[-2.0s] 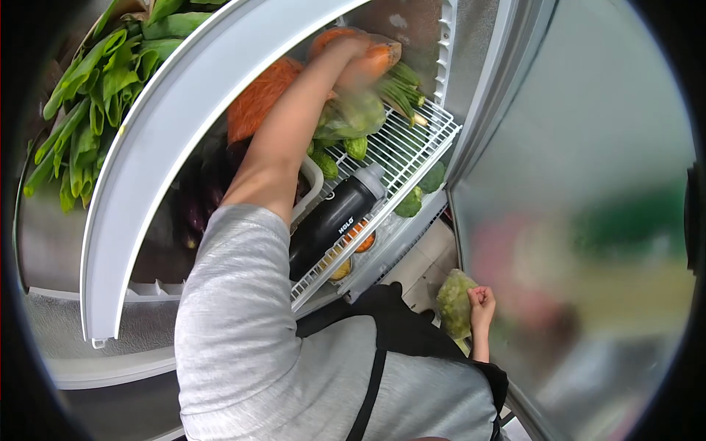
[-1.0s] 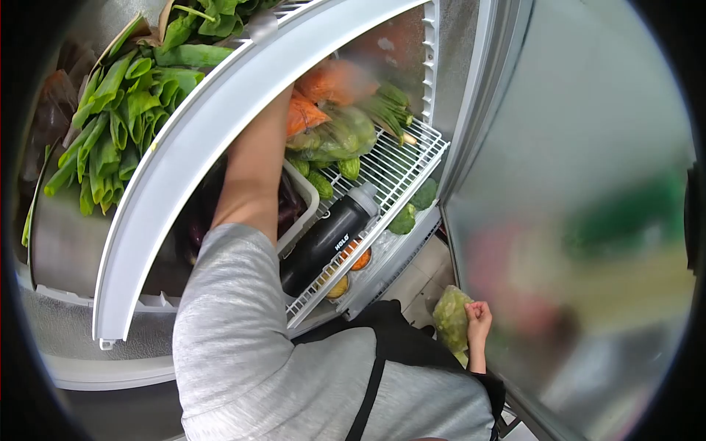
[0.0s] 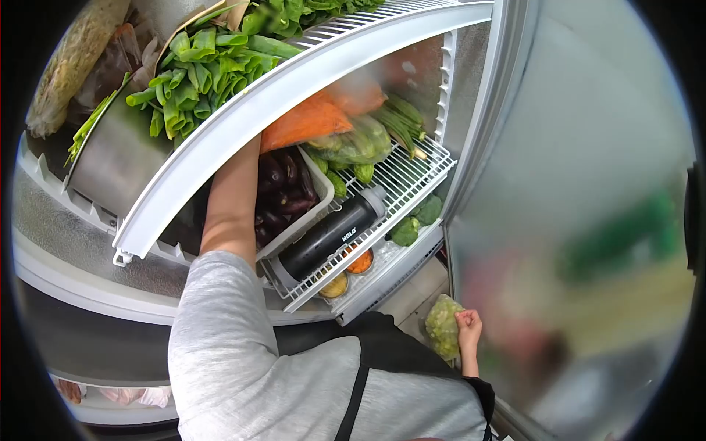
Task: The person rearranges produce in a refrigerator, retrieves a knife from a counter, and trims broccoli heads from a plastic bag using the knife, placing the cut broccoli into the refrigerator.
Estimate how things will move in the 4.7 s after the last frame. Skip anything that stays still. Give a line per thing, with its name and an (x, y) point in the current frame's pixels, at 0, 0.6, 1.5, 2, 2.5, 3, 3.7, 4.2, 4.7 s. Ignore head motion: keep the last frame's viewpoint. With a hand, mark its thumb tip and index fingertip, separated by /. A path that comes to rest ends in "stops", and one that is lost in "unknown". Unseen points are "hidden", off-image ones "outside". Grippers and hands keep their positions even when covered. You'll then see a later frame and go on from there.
bag of shredded carrots: (303, 121) (351, 87) stops
bag of diced green vegetables: (445, 326) (448, 330) (458, 221) (463, 231) (381, 79) (341, 65) (349, 55) (359, 64) (342, 79)
left hand: (275, 92)/(275, 74) (329, 74)/(324, 56) (392, 188)/(444, 184) (460, 219)/(459, 200) (342, 61)/(346, 54) (310, 56)/(277, 72) (359, 48)/(341, 34) (371, 42)/(350, 18) (445, 176)/(424, 135)
right hand: (457, 314)/(461, 316) (464, 317)/(468, 321) (547, 190)/(533, 196) (471, 249)/(492, 228) (480, 285)/(480, 268) (454, 315)/(454, 311) (450, 373)/(461, 369) (466, 404)/(474, 402) (493, 404)/(501, 394)

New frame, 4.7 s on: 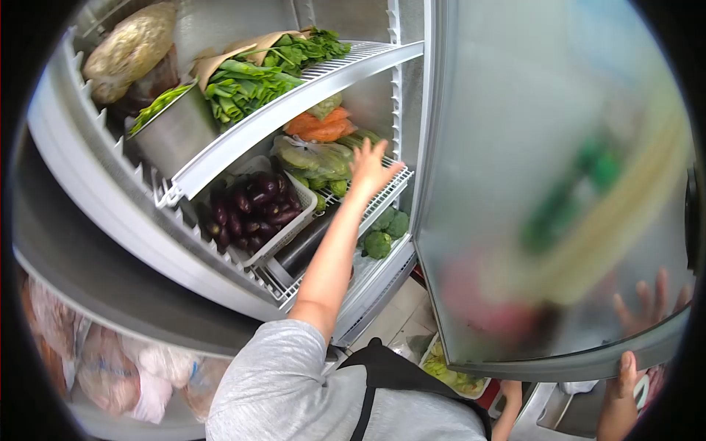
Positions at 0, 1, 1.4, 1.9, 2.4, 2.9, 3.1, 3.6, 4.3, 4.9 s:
frosted glass refrigerator door: (552, 193) (552, 193) (396, 194) (315, 227) (346, 242) (448, 282) (471, 279) (440, 262) (513, 263) (563, 177)
green bag of leafy vegetables: hidden (479, 371) (479, 371) (479, 371) (479, 371) (492, 360) (491, 358) (502, 378) (416, 365) (429, 220)
left hand: (402, 167)/(383, 142) (399, 399)/(402, 345) (359, 418)/(351, 355) (322, 385)/(306, 330) (380, 397)/(354, 360) (523, 380)/(556, 366) (539, 363)/(574, 341) (544, 366)/(568, 344) (398, 371)/(398, 341) (388, 185)/(371, 129)
right hand: (498, 375)/(502, 364) (437, 397)/(444, 389) (415, 414)/(432, 391) (418, 422)/(433, 406) (434, 407)/(443, 390) (471, 375)/(475, 370) (476, 353)/(492, 349) (491, 377)/(490, 379) (497, 377)/(493, 361) (464, 387)/(461, 381)

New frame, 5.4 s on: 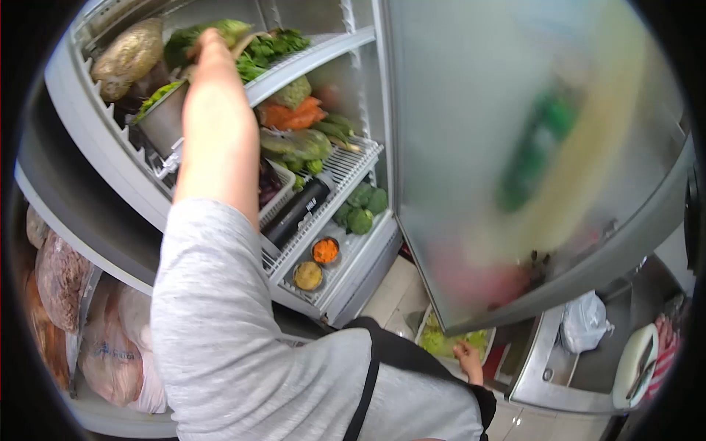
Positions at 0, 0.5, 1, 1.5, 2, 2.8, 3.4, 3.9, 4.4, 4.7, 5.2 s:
frosted glass refrigerator door: (524, 160) (475, 184) (345, 199) (343, 222) (365, 217) (318, 212) (498, 186) (515, 152) (515, 152) (515, 152) (529, 182)
green bag of leafy vegetables: (205, 41) hidden hidden hidden hidden hidden hidden hidden hidden (147, 77) (147, 77)
clear bag of pale chopped vegetables: (498, 237) (498, 237) (498, 237) (498, 237) (485, 234) (467, 341) (428, 381) (401, 355) (311, 175) (279, 123) (262, 140)
left hand: (220, 13)/(190, 39) (364, 36)/outside (422, 418)/(396, 279) (260, 271)/(231, 236) (257, 268)/(231, 242) (306, 299)/(259, 272) (519, 353)/(518, 315) (401, 336)/(407, 333) (262, 175)/(264, 168) (246, 89)/(241, 90) (337, 128)/(319, 111)
right hand: (453, 349)/(458, 343) (477, 341)/(507, 316) (424, 358)/(426, 338) (462, 348)/(467, 347) (494, 236)/(498, 229) (485, 328)/(486, 324) (446, 391)/(448, 389) (440, 348)/(441, 323) (454, 351)/(456, 342) (480, 342)/(480, 340) (498, 324)/(494, 313)

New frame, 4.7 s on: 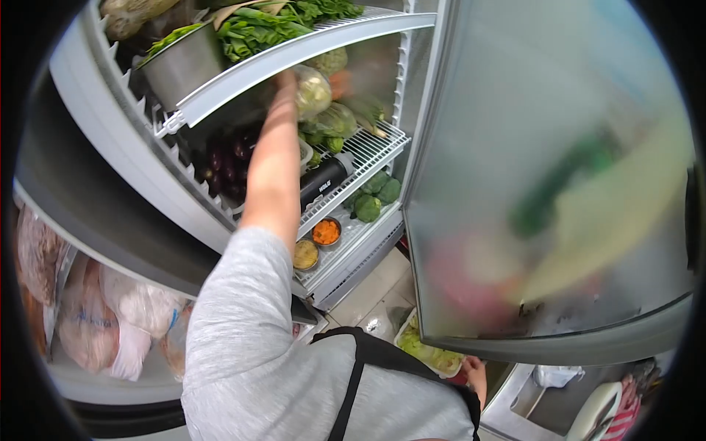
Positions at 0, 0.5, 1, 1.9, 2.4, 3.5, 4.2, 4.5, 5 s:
frosted glass refrigerator door: (546, 193) (555, 222) (382, 203) (239, 174) (239, 174) (239, 174) (387, 196) (501, 217) (543, 231)
clear bag of pale chopped vegetables: (308, 92) (291, 110) stops
white bag with marker writing: (486, 266) (486, 266) (486, 266) (491, 250) (477, 259) (380, 374) (281, 404) (294, 389) (327, 345)
knotted bag of chopped carrots: (506, 282) (506, 282) (506, 282) (506, 282) (510, 275) (440, 359) (325, 334) (357, 350) (397, 290)
left hand: (280, 47)/(273, 47) (383, 117)/(366, 93) outside/(351, 355) (456, 269)/(450, 265) (453, 257)/(446, 266) (369, 362)/(373, 361) (268, 400)/(270, 396) (282, 381)/(286, 376) (319, 332)/(325, 326)
right hand: (462, 360)/(462, 358) (487, 351)/(486, 339) (427, 351)/(422, 331) (492, 258)/(490, 260) (512, 277)/(515, 277) (437, 362)/(434, 358) (314, 341)/(311, 331) (361, 343)/(359, 334) (409, 265)/(407, 259)

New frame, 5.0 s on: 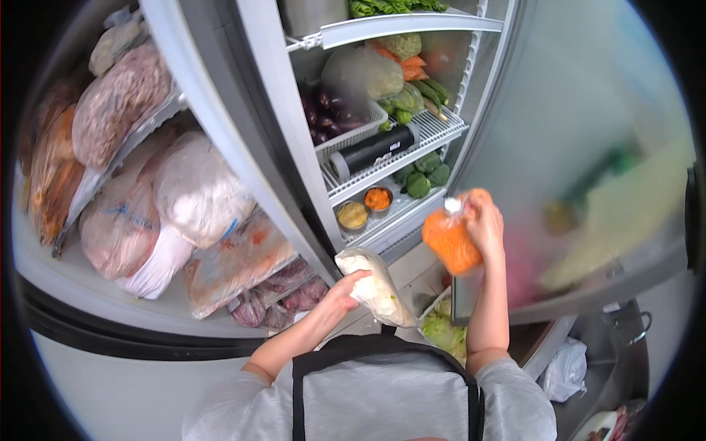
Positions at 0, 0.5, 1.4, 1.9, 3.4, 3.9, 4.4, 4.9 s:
frosted glass refrigerator door: (579, 171) (513, 104) (513, 104) (513, 104) (589, 240) (502, 273) (439, 245) (553, 231)
white bag with marker writing: (375, 287) (420, 174) (405, 100) (314, 73) hidden hidden hidden hidden
knotted bag of chopped carrots: (455, 236) (378, 64) stops
left hand: (370, 273)/(376, 270) (403, 194)/(404, 196) (368, 109)/(373, 109) (343, 159)/(346, 153) (442, 344)/(443, 342) (456, 318)/(445, 293) (423, 305)/(409, 283) (382, 311)/(378, 292)
right hand: (470, 210)/(469, 205) (377, 63)/(382, 50) (449, 114)/(438, 108) (320, 73)/(323, 69) (517, 329)/(536, 310) (449, 372)/(456, 346) (445, 355)/(449, 334) (485, 318)/(499, 315)

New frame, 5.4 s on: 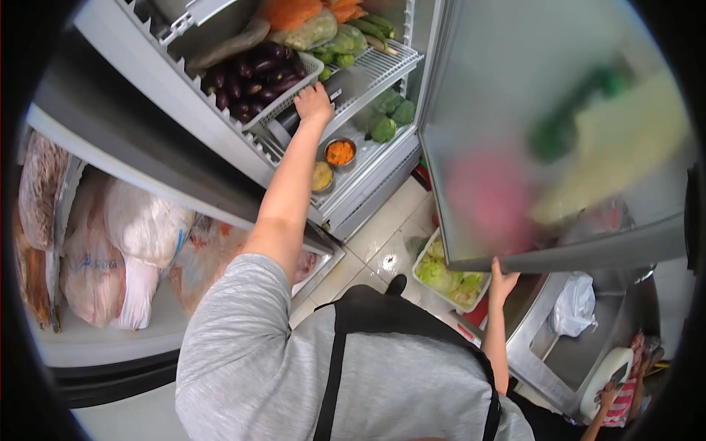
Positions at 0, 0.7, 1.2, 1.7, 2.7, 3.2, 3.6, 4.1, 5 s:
frosted glass refrigerator door: (552, 138) (537, 126) (551, 140) (523, 153) stops
black water bottle: (312, 106) (345, 81) (376, 62) (380, 61) (380, 61) (380, 61) (380, 61) (380, 61) hidden
steel cup of yellow strips: (320, 176) (320, 176) (320, 176) (320, 176) (321, 171) (339, 152) (292, 125) (282, 120) (291, 119)
steel cup of carrot slices: (340, 152) (340, 152) (340, 152) (340, 152) (365, 148) (394, 102) (336, 88) (323, 91) (329, 90)
left hand: (327, 107)/(315, 83) (362, 70)/(353, 57) (390, 72)/(379, 58) (415, 136)/(405, 112) (319, 183)/(318, 183) (317, 170)/(318, 166) (279, 139)/(276, 140) (279, 130)/(275, 130) (355, 178)/(351, 177)
right hand: (496, 259)/(511, 256) (495, 258)/(505, 255) (498, 254)/(505, 256) (457, 271)/(461, 281) (378, 154)/(380, 159) (423, 99)/(428, 109) (351, 70)/(359, 80) (340, 73)/(345, 83) (389, 163)/(388, 171)

